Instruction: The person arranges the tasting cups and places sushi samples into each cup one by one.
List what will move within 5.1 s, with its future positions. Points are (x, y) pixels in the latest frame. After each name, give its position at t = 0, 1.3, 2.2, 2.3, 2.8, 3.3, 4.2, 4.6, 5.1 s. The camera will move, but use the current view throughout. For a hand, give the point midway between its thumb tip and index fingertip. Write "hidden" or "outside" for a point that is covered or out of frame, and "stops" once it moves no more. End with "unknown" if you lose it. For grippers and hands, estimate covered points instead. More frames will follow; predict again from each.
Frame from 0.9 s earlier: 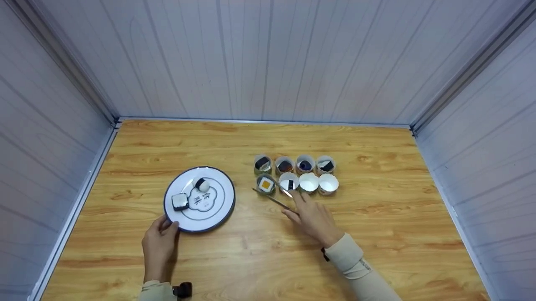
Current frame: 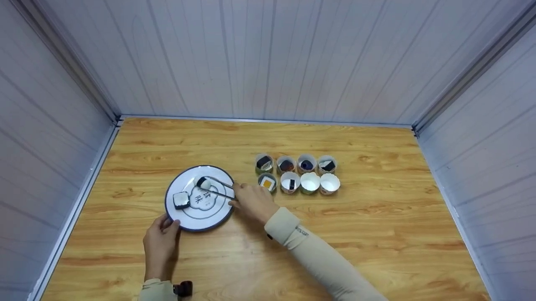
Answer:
metal tongs: (221, 189) (250, 191) (328, 192) (333, 193) (331, 193) (331, 193) (283, 190) (237, 194) (205, 202)
oval sushi with seaweed band: (204, 183) (229, 181) (307, 176) (313, 178) (311, 179) (311, 181) stops
right hand: (230, 192) (256, 196) (330, 199) (335, 200) (332, 200) (330, 200) (288, 194) (245, 197) (213, 207)

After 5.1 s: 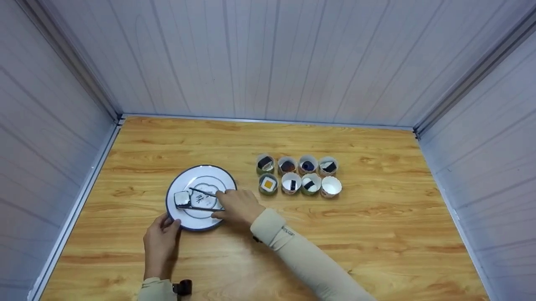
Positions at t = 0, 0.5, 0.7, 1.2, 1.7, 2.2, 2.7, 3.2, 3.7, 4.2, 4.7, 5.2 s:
metal tongs: (206, 201) (203, 204) (206, 204) (245, 198) (310, 197) (351, 198) (351, 199) (349, 198) (329, 190) (301, 194) (271, 196) (229, 204)
square white-topped sushi roll: (183, 199) (182, 199) (186, 200) (224, 192) (290, 184) (332, 184) stops
right hand: (214, 207) (212, 209) (214, 208) (251, 203) (311, 202) (352, 206) (353, 207) (352, 206) (333, 199) (304, 200) (274, 201) (240, 212)

